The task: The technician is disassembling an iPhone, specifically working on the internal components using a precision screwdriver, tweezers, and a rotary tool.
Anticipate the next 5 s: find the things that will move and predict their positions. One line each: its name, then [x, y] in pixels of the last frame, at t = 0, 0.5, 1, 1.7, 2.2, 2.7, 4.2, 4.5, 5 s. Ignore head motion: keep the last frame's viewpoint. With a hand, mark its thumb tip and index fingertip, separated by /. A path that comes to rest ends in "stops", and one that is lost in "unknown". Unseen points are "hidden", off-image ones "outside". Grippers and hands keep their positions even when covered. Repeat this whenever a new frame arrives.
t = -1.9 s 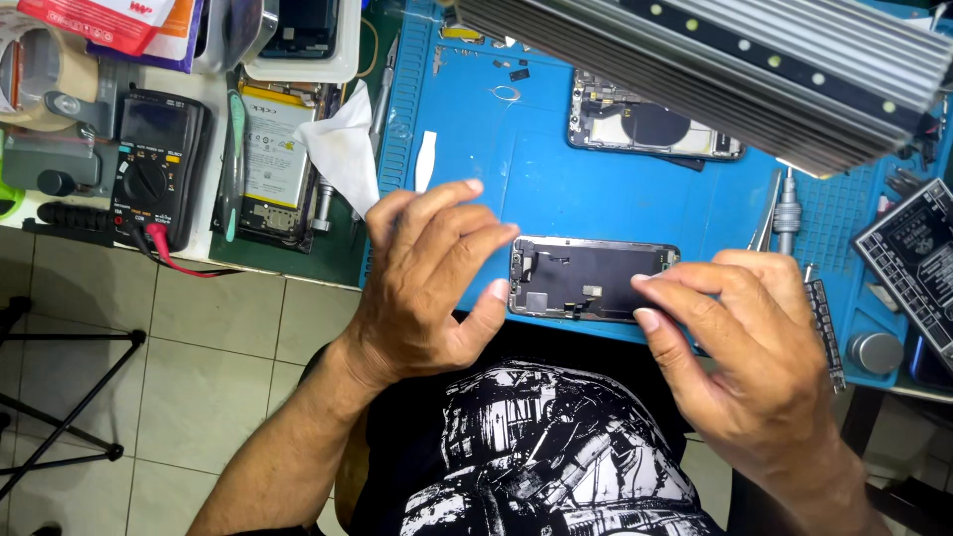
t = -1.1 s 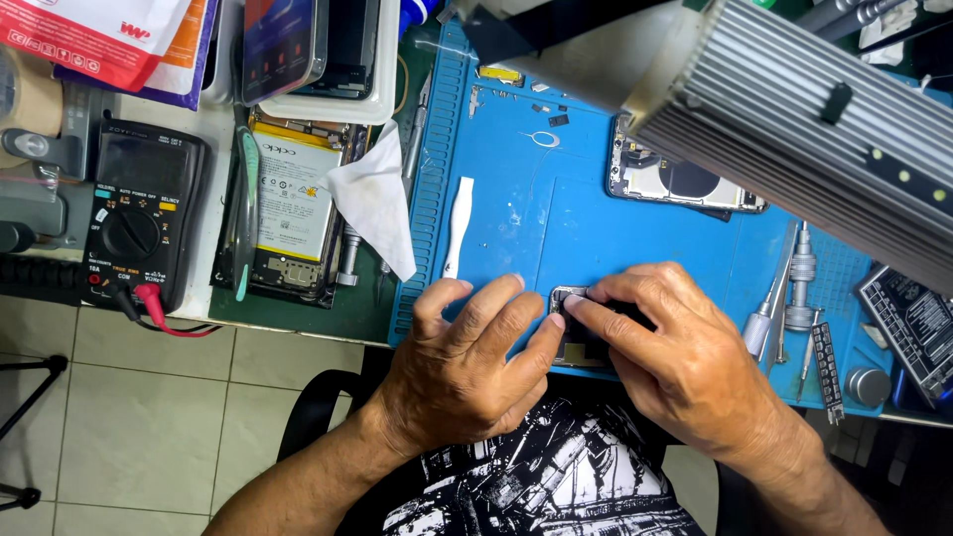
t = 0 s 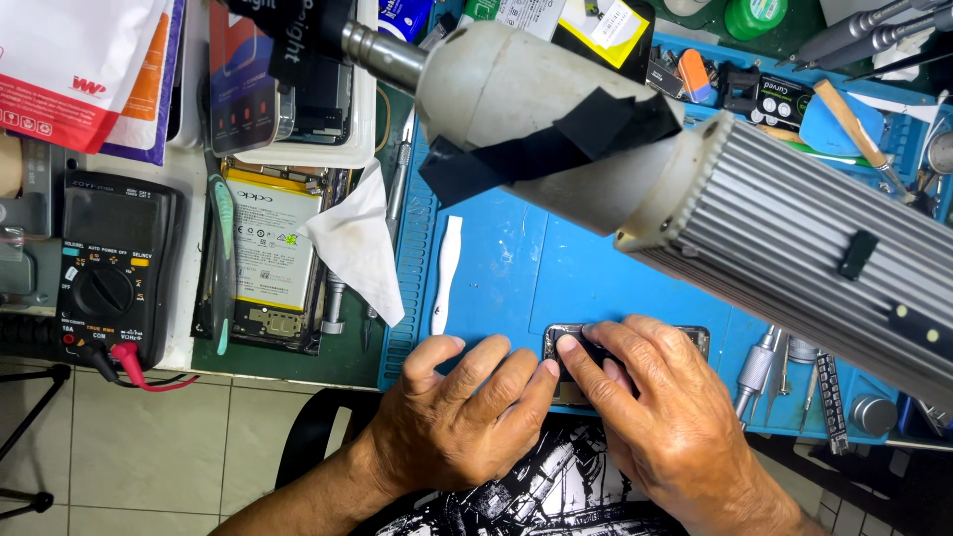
left hand: [540, 398]/[550, 371] [539, 402]/[544, 370] [532, 402]/[544, 369] [511, 391]/[543, 373] [530, 411]/[540, 382] [540, 408]/[544, 382] [557, 408]/[564, 373] [537, 394]/[565, 371] [542, 387]/[565, 377]
right hand: [611, 371]/[567, 337] [613, 380]/[568, 348] [625, 381]/[572, 348] [617, 383]/[570, 353] [632, 377]/[567, 356] [625, 388]/[569, 354] [913, 382]/[894, 434] [896, 361]/[892, 350] [819, 314]/[841, 320]

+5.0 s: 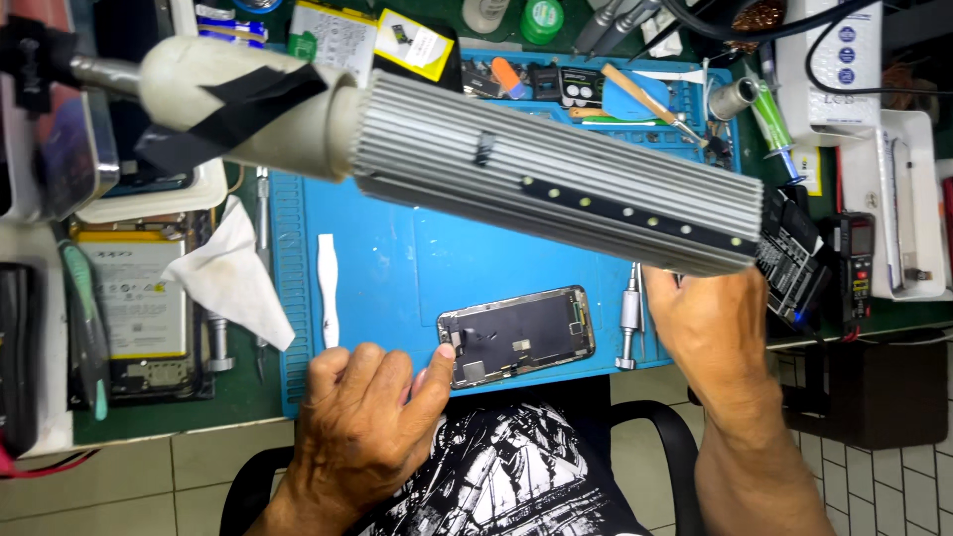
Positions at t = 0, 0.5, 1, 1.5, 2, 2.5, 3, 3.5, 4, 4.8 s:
silver precision screwdriver with ringed, knurled handle: hidden [571, 293] [574, 238] [557, 250] [557, 250] [557, 250] [557, 250] [557, 250] hidden hidden
precision screwdriver with smooth gray grip and silver cap: [630, 311] [630, 311] [630, 311] [630, 311] [630, 311] [499, 263] [471, 226] [439, 220] [504, 232] [527, 301]
left hand: [426, 371]/[447, 357] [390, 380]/[418, 364] [408, 372]/[428, 361] [427, 369]/[441, 351] [400, 374]/[420, 368] [397, 372]/[411, 378] [401, 377]/[409, 378] [400, 371]/[408, 379] [411, 369]/[413, 374] [425, 370]/[433, 364]
right hand: [663, 255]/[680, 255] [581, 288]/[585, 246] [603, 244]/[604, 224] [646, 245]/[633, 227] [640, 361]/[600, 346] [486, 277]/[490, 233] [432, 257]/[454, 197] [402, 248]/[423, 202] [463, 257]/[492, 190] [507, 321]/[532, 267]

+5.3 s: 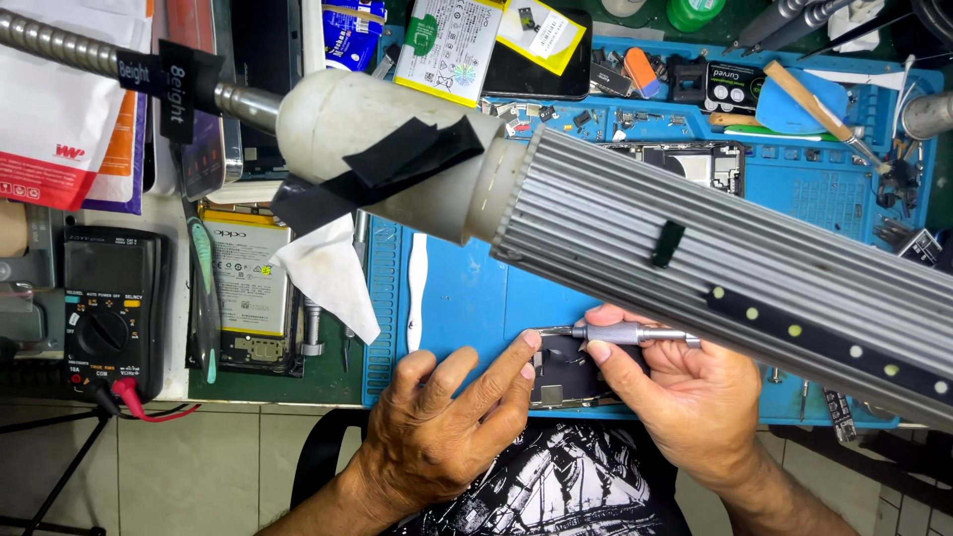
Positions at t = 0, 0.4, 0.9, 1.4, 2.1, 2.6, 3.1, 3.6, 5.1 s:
precision screwdriver with smooth gray grip and silver cap: [619, 333] [613, 334] [605, 338] [586, 335] [610, 334] [612, 336] [610, 339] [612, 341] [599, 351]
right hand: [595, 354]/[604, 316] [595, 357]/[601, 316] [591, 358]/[590, 319] [599, 351]/[610, 313] [590, 347]/[604, 317] [586, 343]/[607, 318] [584, 343]/[608, 322] [588, 348]/[612, 316] [566, 357]/[607, 318]

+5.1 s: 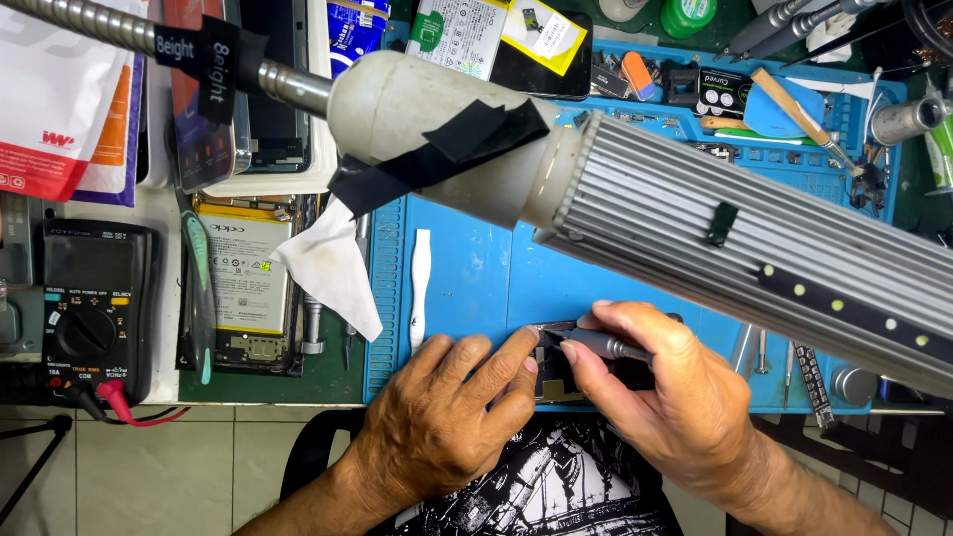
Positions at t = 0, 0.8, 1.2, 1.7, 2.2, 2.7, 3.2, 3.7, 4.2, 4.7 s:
precision screwdriver with smooth gray grip and silver cap: [600, 344] [569, 338] [565, 342] [576, 340] [560, 338] [565, 335] [551, 341] [553, 342] [555, 340] [579, 337]
left hand: [529, 378]/[526, 370] [508, 383]/[512, 379] [496, 386]/[507, 384] [499, 386]/[502, 388] [498, 388]/[504, 387] [493, 386]/[504, 383] [499, 389]/[497, 393] [497, 389]/[495, 396] [494, 389]/[497, 394] [512, 382]/[508, 383]
right hand: [572, 349]/[614, 309] [561, 363]/[565, 275] [560, 356]/[556, 292] [569, 349]/[574, 288] [556, 360]/[544, 293] [547, 357]/[546, 296] [559, 361]/[528, 296] [559, 362]/[526, 276] [565, 360]/[531, 268] [565, 352]/[563, 269]

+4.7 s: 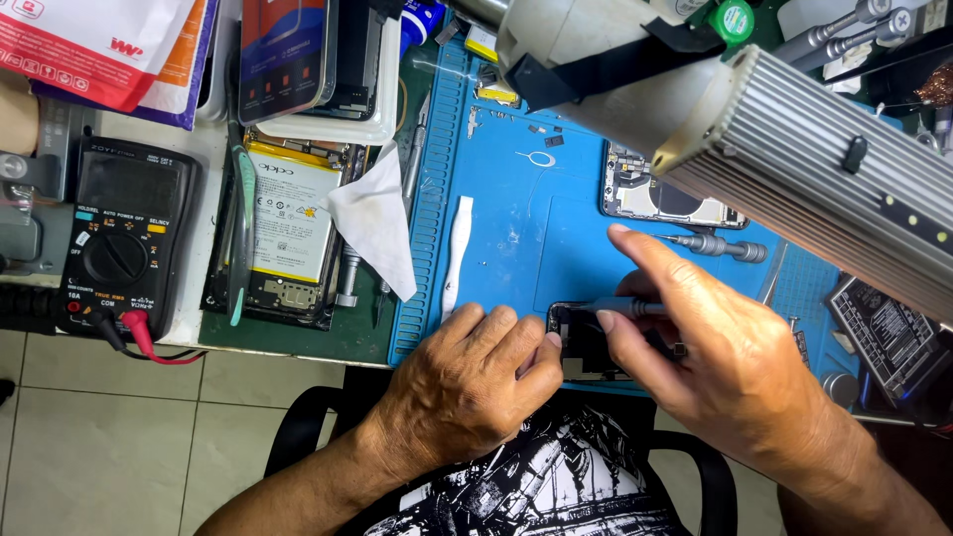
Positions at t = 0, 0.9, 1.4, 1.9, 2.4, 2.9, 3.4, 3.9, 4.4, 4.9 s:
precision screwdriver with smooth gray grip and silver cap: [624, 307] [685, 304] [674, 336] [596, 264] [562, 244] [566, 247] [563, 246] [559, 245] [574, 233] [574, 231]
left hand: [553, 347]/[546, 350] [547, 356]/[556, 345] [549, 366]/[557, 351] [544, 359]/[546, 354] [538, 357]/[542, 353] [540, 355]/[539, 355] [542, 359]/[543, 354] [541, 366]/[544, 357] [545, 366]/[544, 363] [487, 274]/[484, 263]
right hand: [605, 323]/[617, 239] [663, 302]/[713, 229] [649, 341]/[699, 263] [579, 276]/[602, 205] [544, 255]/[563, 202] [549, 259]/[566, 211] [547, 254]/[568, 207] [544, 256]/[559, 208] [555, 239]/[571, 199] [562, 231]/[573, 195]

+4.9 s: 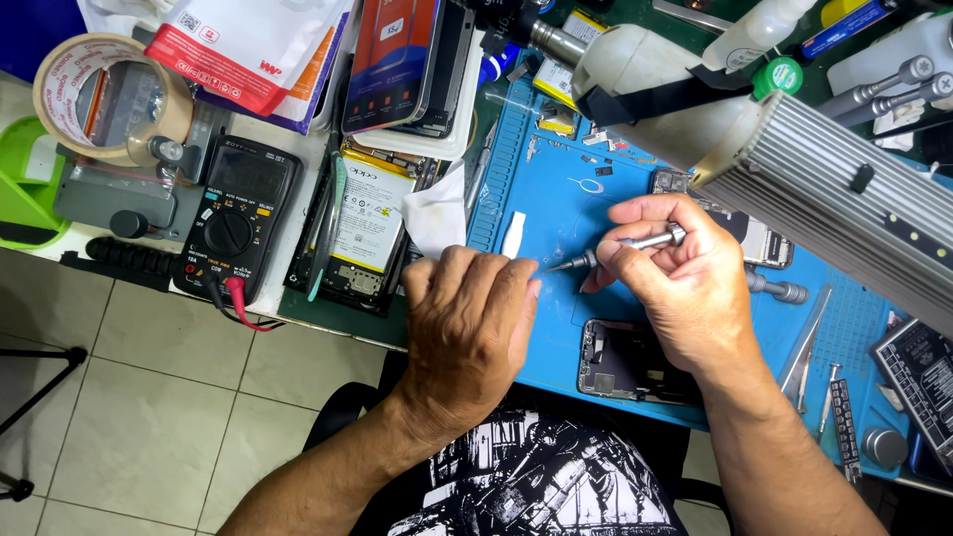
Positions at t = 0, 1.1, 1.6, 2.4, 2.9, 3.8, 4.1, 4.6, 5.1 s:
precision screwdriver with smooth gray grip and silver cap: [615, 250] [620, 249] [625, 247] [625, 245] [627, 246] [697, 274] [683, 276] [659, 281] [657, 281]
left hand: [533, 278]/[531, 267] [514, 290]/[516, 312] [533, 279]/[529, 291] [554, 264]/[547, 271] [539, 258]/[541, 264] [557, 278]/[566, 293] [556, 277]/[579, 284] [542, 285]/[564, 289] [570, 315]/[574, 294]
right hand: [604, 248]/[617, 217] [607, 245]/[619, 217] [612, 232]/[620, 219] [610, 232]/[619, 221] [609, 231]/[619, 221] [690, 251]/[693, 254] [681, 256]/[688, 244] [649, 274]/[656, 277] [645, 275]/[648, 280]

